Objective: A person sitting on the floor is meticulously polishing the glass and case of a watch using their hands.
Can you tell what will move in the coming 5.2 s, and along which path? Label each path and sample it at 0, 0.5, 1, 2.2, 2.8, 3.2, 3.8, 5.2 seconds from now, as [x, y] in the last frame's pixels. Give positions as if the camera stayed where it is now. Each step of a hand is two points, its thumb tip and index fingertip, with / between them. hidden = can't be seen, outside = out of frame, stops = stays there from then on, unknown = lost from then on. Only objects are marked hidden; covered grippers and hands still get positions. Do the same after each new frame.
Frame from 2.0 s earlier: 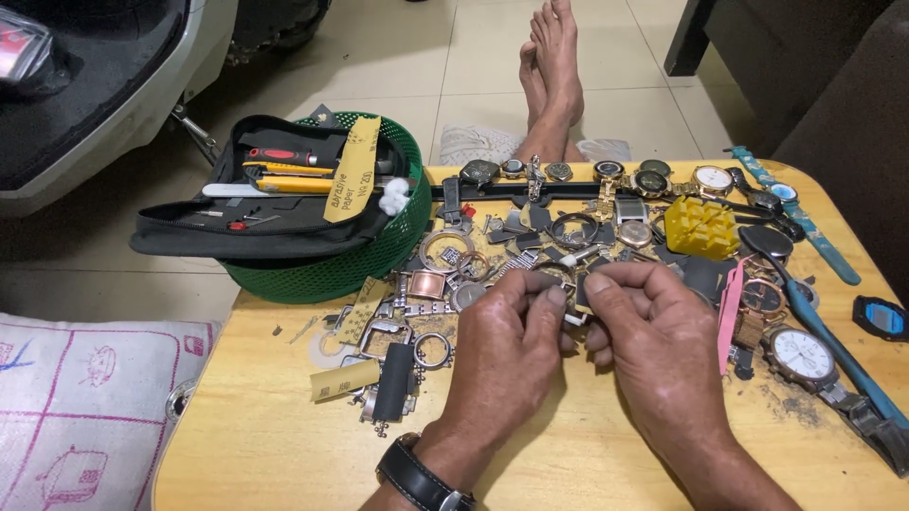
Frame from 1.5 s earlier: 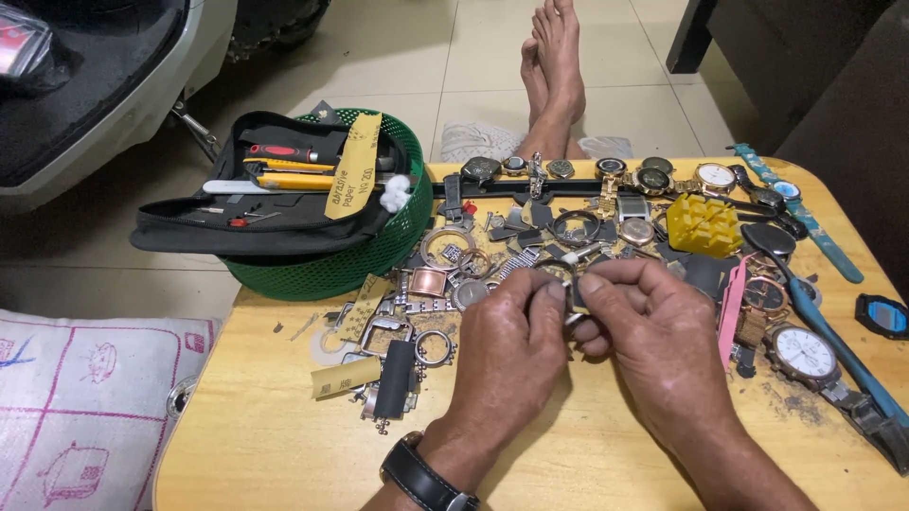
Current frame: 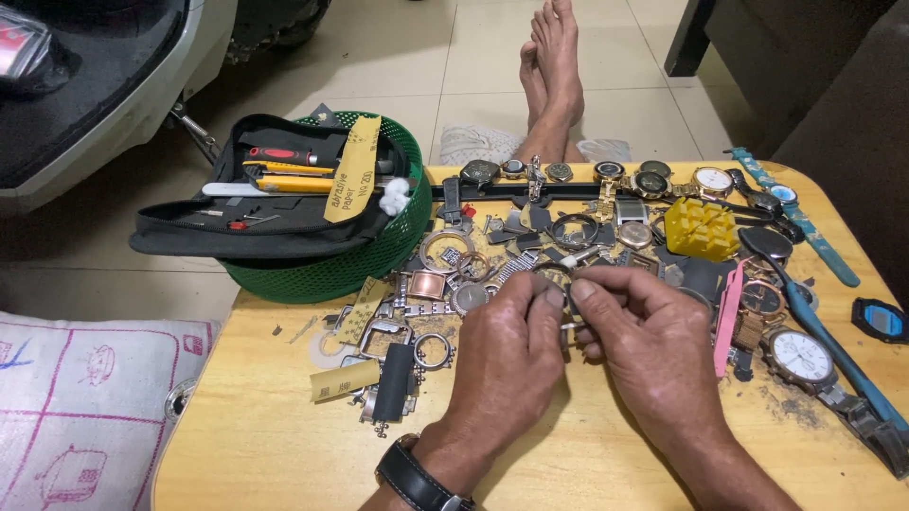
left hand: [559, 304]/[563, 309] [555, 303]/[562, 307] [547, 298]/[556, 304] [562, 308]/[565, 318] [542, 299]/[551, 300] [549, 295]/[556, 300] [550, 298]/[556, 299] [566, 312]/[568, 273]
right hand: [582, 303]/[577, 284] [583, 303]/[580, 282] [581, 305]/[578, 286] [581, 299]/[583, 277] [574, 301]/[578, 279] [595, 290]/[598, 270] [573, 302]/[574, 283] [594, 286]/[597, 269]

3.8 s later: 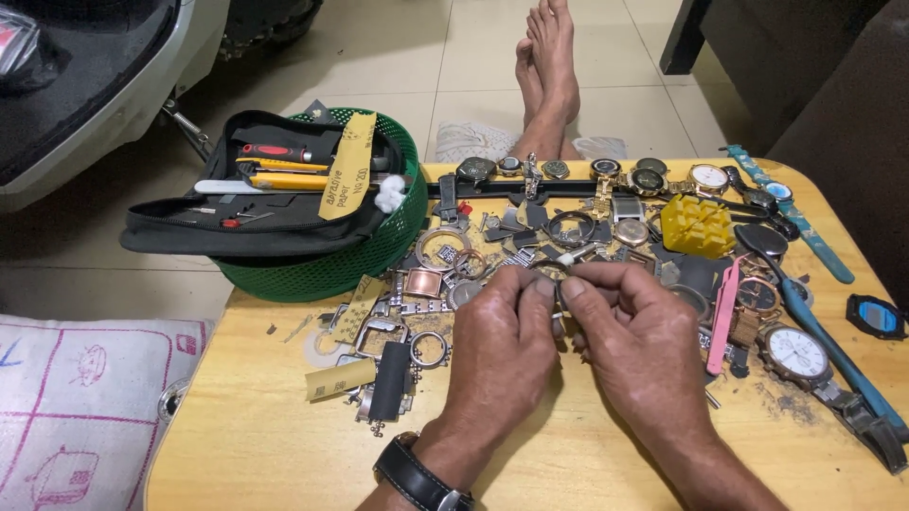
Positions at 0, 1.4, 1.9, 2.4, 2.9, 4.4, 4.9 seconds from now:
small piece of sandpaper: [562, 291] [583, 285] [571, 295] [576, 288] [560, 300] stops
left hand: [550, 295]/[557, 296] [566, 309]/[568, 270] [554, 301]/[556, 272] [557, 301]/[558, 293] [548, 291]/[547, 287] [552, 301]/[552, 276] [545, 303]/[543, 274]
right hand: [573, 299]/[575, 280] [594, 283]/[598, 266] [583, 299]/[592, 262] [585, 291]/[593, 268] [569, 309]/[572, 274] [578, 291]/[584, 273] [578, 301]/[579, 282]

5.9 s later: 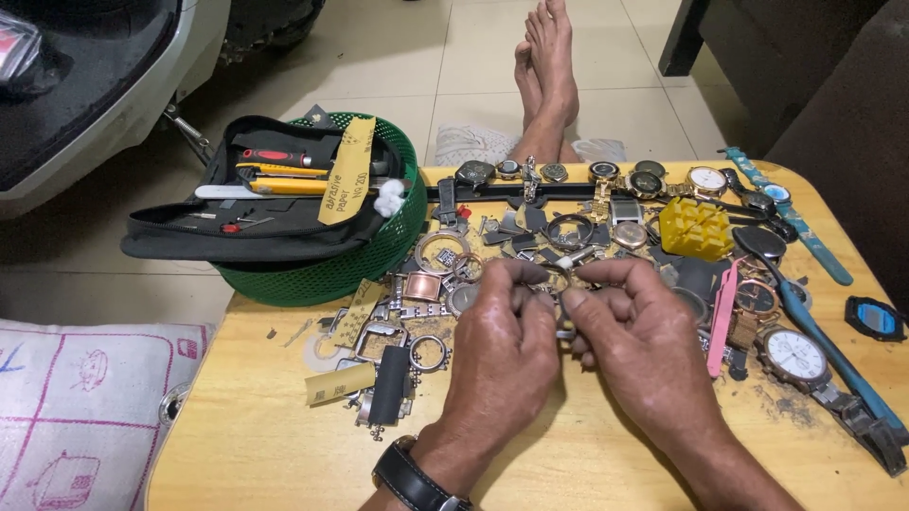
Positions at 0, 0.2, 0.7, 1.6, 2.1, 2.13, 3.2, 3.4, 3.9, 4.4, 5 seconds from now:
left hand: [543, 305]/[543, 277] [546, 308]/[546, 280] [532, 299]/[533, 272] [538, 305]/[535, 272] [537, 302]/[538, 272] [538, 302]/[538, 272] [552, 304]/[555, 281] [550, 302]/[552, 274] [544, 301]/[549, 291] [548, 305]/[548, 300] [550, 306]/[556, 307]

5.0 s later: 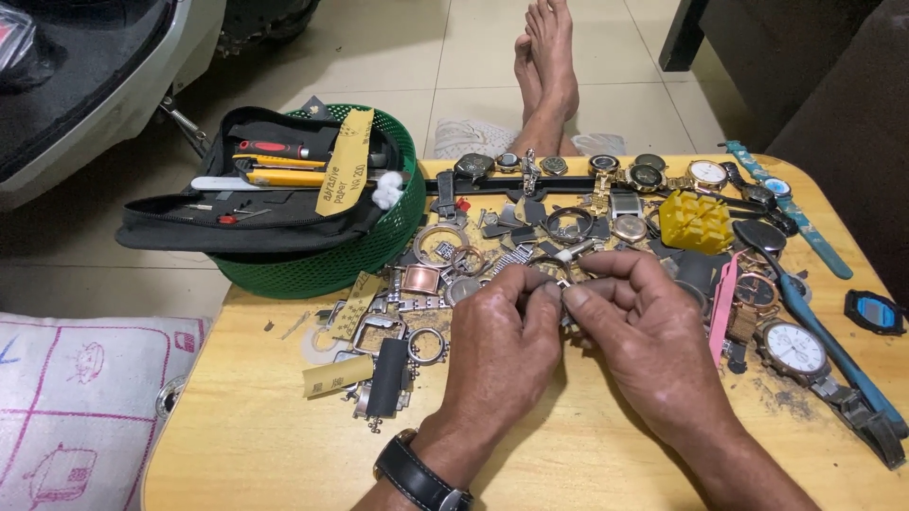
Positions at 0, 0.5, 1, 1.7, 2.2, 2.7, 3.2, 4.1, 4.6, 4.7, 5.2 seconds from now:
small piece of sandpaper: [567, 295] [584, 285] [574, 287] [583, 281] [570, 294] [579, 286] [573, 295] [576, 286] [571, 294] [576, 278] [567, 297]
left hand: [553, 298]/[559, 299] [563, 303]/[568, 292] [551, 297]/[554, 281] [559, 299]/[566, 282] [547, 293]/[552, 265] [555, 298]/[552, 268] [549, 300]/[545, 270] [554, 297]/[554, 268] [551, 295]/[549, 265] [559, 295]/[559, 270] [544, 294]/[545, 264]
right hand: [579, 307]/[583, 267] [593, 287]/[595, 264] [583, 297]/[593, 265] [592, 287]/[598, 261] [581, 300]/[588, 265] [592, 289]/[595, 262] [586, 302]/[591, 264] [588, 290]/[592, 271] [586, 301]/[590, 269] [590, 284]/[592, 270] [581, 305]/[589, 264]

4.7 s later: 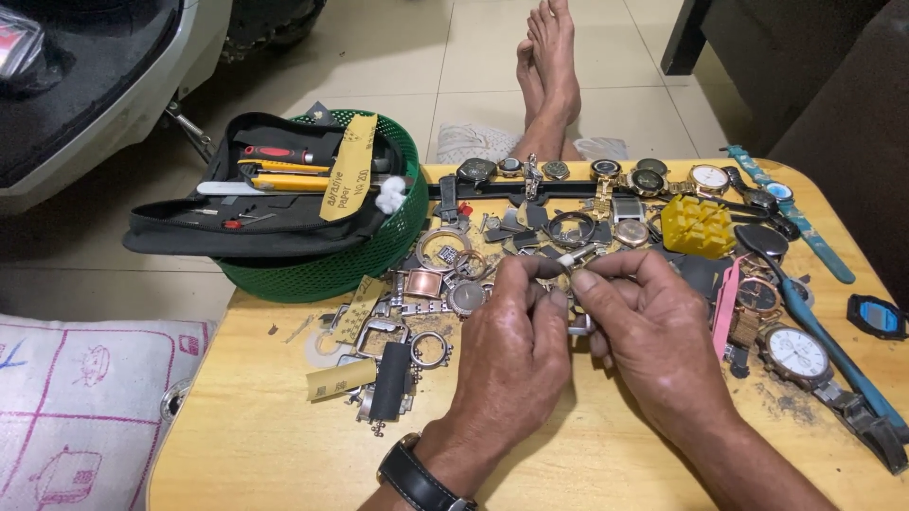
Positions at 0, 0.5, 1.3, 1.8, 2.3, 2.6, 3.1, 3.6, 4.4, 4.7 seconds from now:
silver metal watch case: [575, 312] [559, 308] [570, 311] [558, 307] [569, 311] [580, 324] [585, 328] [570, 319] stops
small piece of sandpaper: [574, 282] [565, 301] [570, 290] [563, 300] [574, 287] [581, 306] [582, 296] [569, 310] [576, 280] [577, 283]
right hand: [587, 288]/[590, 274] [578, 309]/[587, 268] [580, 295]/[584, 279] [575, 307]/[585, 267] [590, 291]/[594, 265] [593, 310]/[600, 273] [595, 301]/[593, 290] [584, 315]/[589, 274] [591, 284]/[591, 268] [591, 283]/[592, 261]

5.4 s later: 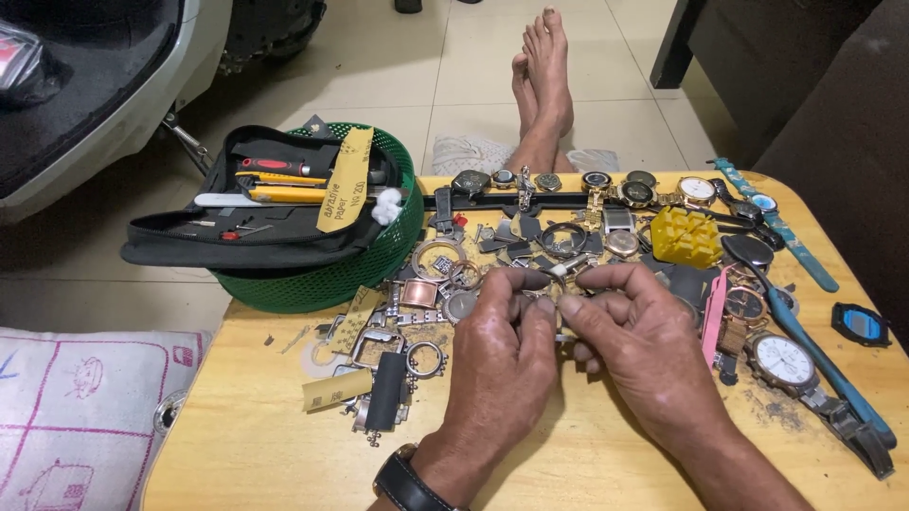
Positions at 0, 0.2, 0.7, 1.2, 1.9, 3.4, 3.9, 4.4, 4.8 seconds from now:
silver metal watch case: [561, 319] [554, 318] [572, 317] [565, 320] [568, 320] [576, 327] [570, 328] [577, 329] [582, 331]
small piece of sandpaper: [561, 305] [556, 319] [571, 293] [570, 303] [568, 302] [576, 292] stops
left hand: [546, 310]/[546, 281] [538, 308]/[539, 276] [557, 312]/[556, 287] [555, 321]/[563, 311] [557, 313]/[564, 310] [561, 316]/[563, 287] [553, 320]/[561, 299] [563, 326]/[565, 318] [569, 332]/[575, 315]
right hand: [576, 310]/[580, 282] [566, 329]/[571, 284] [584, 299]/[589, 284] [582, 311]/[584, 280] [580, 306]/[587, 280] [589, 296]/[595, 276] [583, 306]/[593, 275] [590, 299]/[591, 278] [588, 296]/[592, 275]

